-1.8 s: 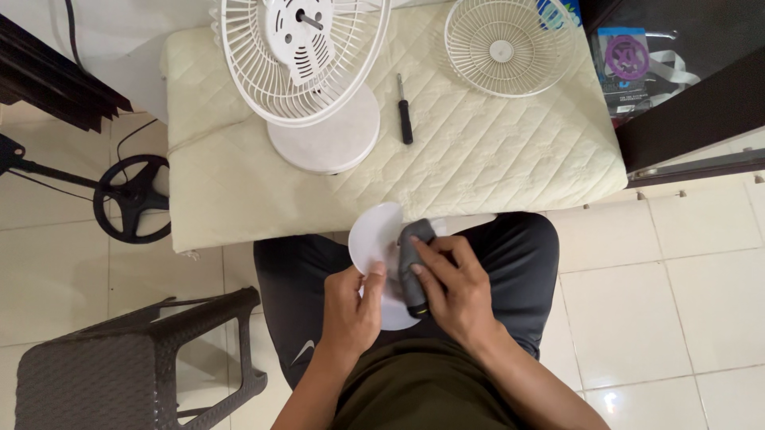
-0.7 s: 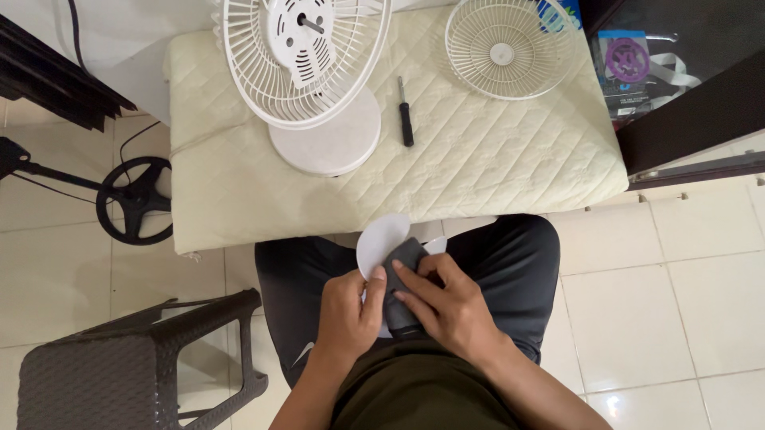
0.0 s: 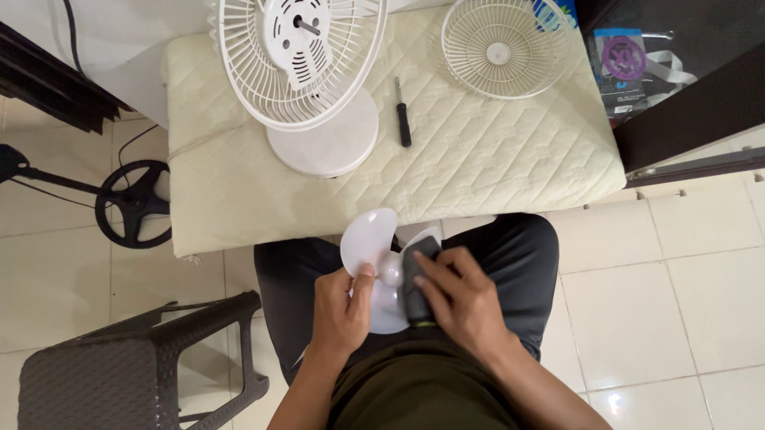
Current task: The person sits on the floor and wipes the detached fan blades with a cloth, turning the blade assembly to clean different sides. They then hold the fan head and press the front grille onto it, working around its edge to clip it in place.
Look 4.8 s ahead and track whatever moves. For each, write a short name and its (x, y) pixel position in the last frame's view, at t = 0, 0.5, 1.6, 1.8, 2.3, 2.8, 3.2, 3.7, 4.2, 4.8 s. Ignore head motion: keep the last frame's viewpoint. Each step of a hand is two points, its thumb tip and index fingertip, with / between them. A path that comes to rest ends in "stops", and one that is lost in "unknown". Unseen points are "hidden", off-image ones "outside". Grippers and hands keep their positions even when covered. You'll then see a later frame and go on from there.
white three-blade fan propeller: (390, 269) (387, 266) (403, 278) (404, 279) (407, 282) (393, 273) (400, 283) (400, 286) (395, 280) (400, 279)
gray and yellow cloth: (421, 278) (413, 281) (424, 276) (411, 279) (414, 278) (472, 245) (432, 264) (434, 276) (441, 261) (450, 258)
left hand: (368, 265)/(375, 281) (363, 263)/(375, 276) (390, 274)/(387, 290) (388, 270)/(386, 294) (393, 274)/(392, 293) (394, 277)/(387, 271) (402, 276)/(399, 278) (413, 290)/(402, 286) (405, 284)/(399, 277) (407, 284)/(400, 276)
right hand: (419, 279)/(417, 252) (410, 284)/(409, 257) (421, 270)/(422, 243) (406, 282)/(407, 254) (409, 283)/(406, 256) (473, 247)/(481, 221) (432, 252)/(434, 232) (422, 265)/(436, 246) (437, 261)/(445, 236) (452, 243)/(450, 231)

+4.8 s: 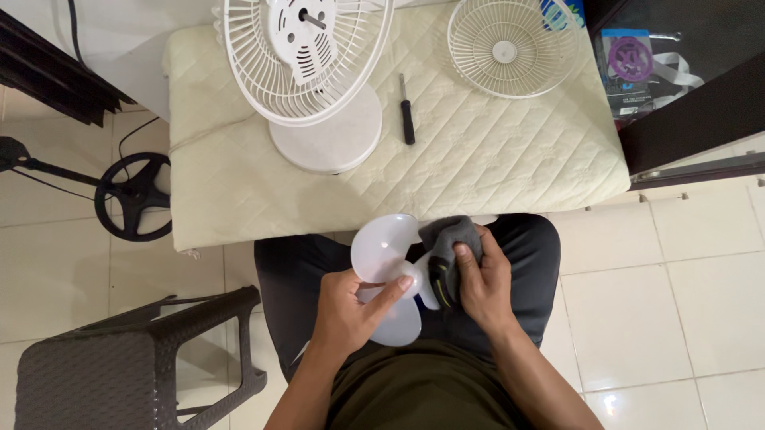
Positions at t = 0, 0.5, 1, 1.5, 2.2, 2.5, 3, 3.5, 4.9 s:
white three-blade fan propeller: (400, 277) (396, 276) (395, 268) (414, 305) (411, 306) (387, 282) (394, 273) (397, 276) (385, 266)
gray and yellow cloth: (451, 257) (443, 262) (447, 259) (427, 287) (437, 265) (510, 234) (439, 269) (439, 269) (446, 258)
left hand: (408, 282)/(401, 274) (400, 284)/(393, 273) (394, 278)/(389, 270) (415, 312)/(411, 277) (408, 292)/(396, 286) (379, 267)/(367, 270) (389, 266)/(377, 263) (409, 291)/(400, 275) (394, 267)/(391, 261)
right hand: (453, 242)/(451, 230) (447, 241)/(444, 240) (444, 248)/(444, 238) (423, 287)/(438, 279) (440, 256)/(444, 239) (533, 222)/(505, 207) (430, 264)/(445, 254) (429, 264)/(439, 251) (438, 252)/(449, 232)

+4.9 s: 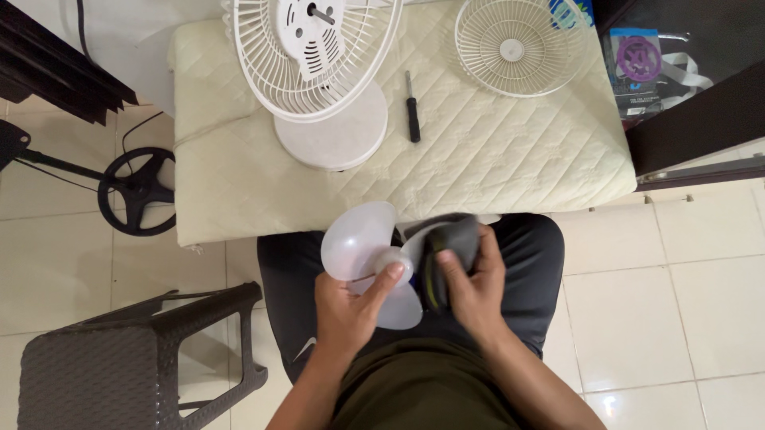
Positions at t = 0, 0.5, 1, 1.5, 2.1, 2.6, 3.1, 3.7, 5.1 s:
white three-blade fan propeller: (388, 264) (403, 268) (401, 272) (392, 283) (392, 283) (393, 282) (385, 275) (392, 288) (385, 281)
gray and yellow cloth: (449, 257) (463, 253) (460, 258) (439, 272) (435, 272) (454, 269) (447, 259) (422, 275) (428, 268)
left hand: (398, 265)/(395, 259) (410, 273)/(407, 265) (405, 273)/(405, 266) (406, 285)/(397, 275) (406, 283)/(398, 278) (404, 278)/(399, 269) (396, 275)/(391, 268) (408, 290)/(399, 280) (398, 282)/(390, 274)
right hand: (441, 250)/(453, 230) (470, 242)/(466, 230) (464, 247)/(463, 242) (426, 275)/(447, 241) (418, 271)/(435, 258) (453, 247)/(445, 233) (452, 246)/(443, 240) (422, 273)/(438, 267) (421, 270)/(434, 249)

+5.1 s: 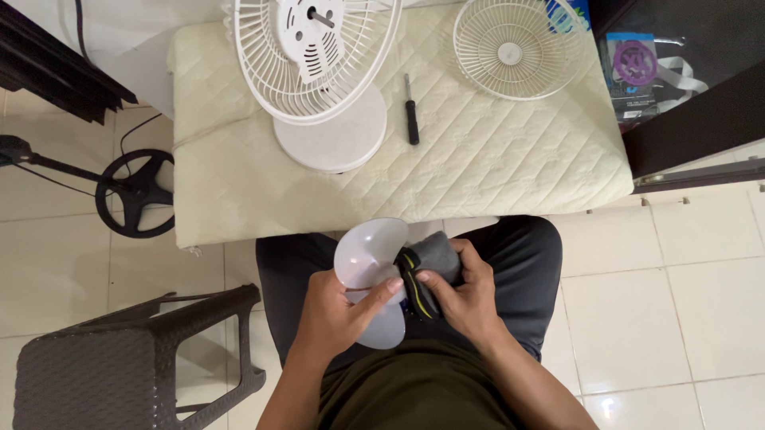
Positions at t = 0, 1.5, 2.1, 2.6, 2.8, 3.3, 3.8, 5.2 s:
white three-blade fan propeller: (384, 283) (391, 269) (388, 261) (378, 259) (339, 240) (410, 237) (408, 270) (399, 274)
gray and yellow cloth: (427, 270) (458, 243) (405, 265) (401, 270) (414, 274) (446, 248) (446, 260) (444, 263)
left hand: (396, 284)/(389, 275) (383, 266)/(390, 262) (383, 265)/(381, 276) (367, 259)/(369, 264) (312, 248)/(324, 237) (410, 282)/(406, 244) (375, 272)/(383, 252) (410, 285)/(397, 277)
right hand: (420, 272)/(433, 251) (472, 232)/(474, 223) (407, 265)/(413, 239) (409, 270)/(413, 238) (416, 270)/(411, 251) (437, 248)/(439, 236) (439, 270)/(445, 248) (463, 252)/(449, 241)

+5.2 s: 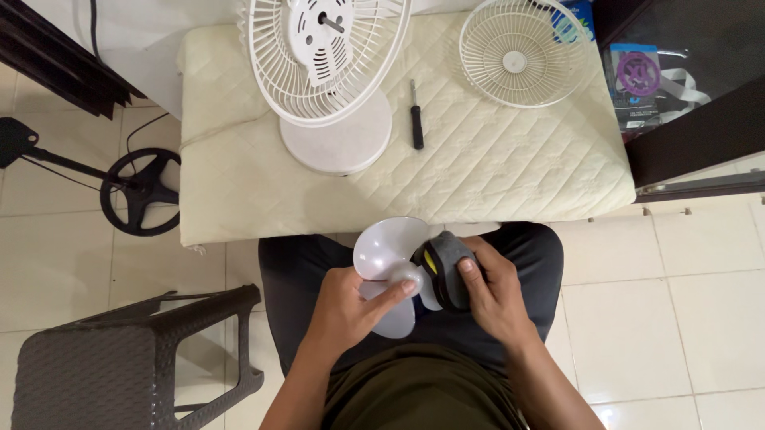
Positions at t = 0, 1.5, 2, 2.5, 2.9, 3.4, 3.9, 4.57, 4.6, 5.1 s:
white three-blade fan propeller: (400, 277) (363, 261) (373, 267) (380, 269) (391, 271) (391, 269) (388, 270) (402, 275) stops
gray and yellow cloth: (446, 268) (484, 261) (479, 254) (469, 254) (447, 264) (484, 242) (437, 269) (436, 261) (437, 259) (439, 251)
left hand: (411, 288)/(399, 280) (372, 271)/(363, 258) (382, 276)/(370, 268) (390, 277)/(377, 271) (403, 278)/(391, 274) (403, 273)/(392, 267) (402, 271)/(390, 265) (414, 281)/(398, 275) stops
right hand: (465, 257)/(451, 245) (501, 245)/(485, 233) (507, 231)/(484, 218) (498, 232)/(476, 225) (438, 267)/(448, 233) (495, 233)/(506, 217) (439, 267)/(449, 255) (433, 265)/(441, 252) (436, 262)/(445, 248) (437, 256)/(448, 242)

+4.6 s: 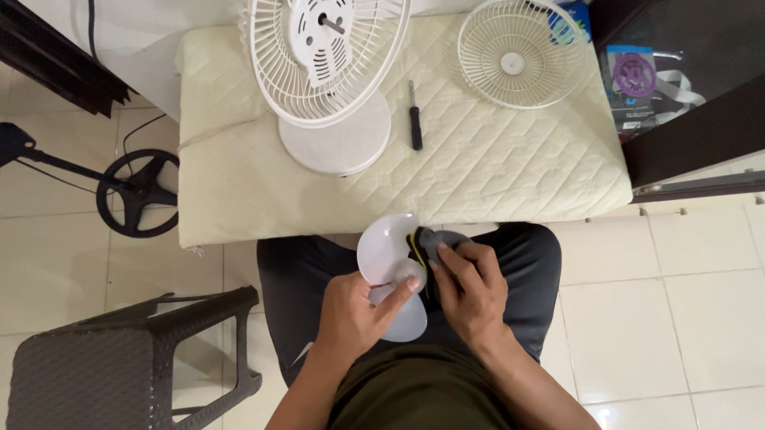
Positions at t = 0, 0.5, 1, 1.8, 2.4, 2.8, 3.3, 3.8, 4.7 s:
white three-blade fan propeller: (403, 276) (401, 271) (394, 271) (384, 262) (387, 266) (391, 270) (384, 271) (388, 275) (388, 276)
left hand: (417, 283)/(401, 277) (413, 279)/(399, 273) (406, 279)/(392, 271) (395, 267)/(384, 260) (399, 270)/(389, 266) (403, 278)/(391, 269) (396, 279)/(384, 267) (399, 285)/(387, 275) (402, 281)/(393, 269)
right hand: (435, 262)/(444, 249) (436, 256)/(448, 243) (428, 262)/(437, 247) (432, 245)/(443, 229) (425, 255)/(432, 237) (447, 238)/(452, 221) (440, 239)/(445, 221) (424, 254)/(426, 240) (467, 254)/(460, 242)

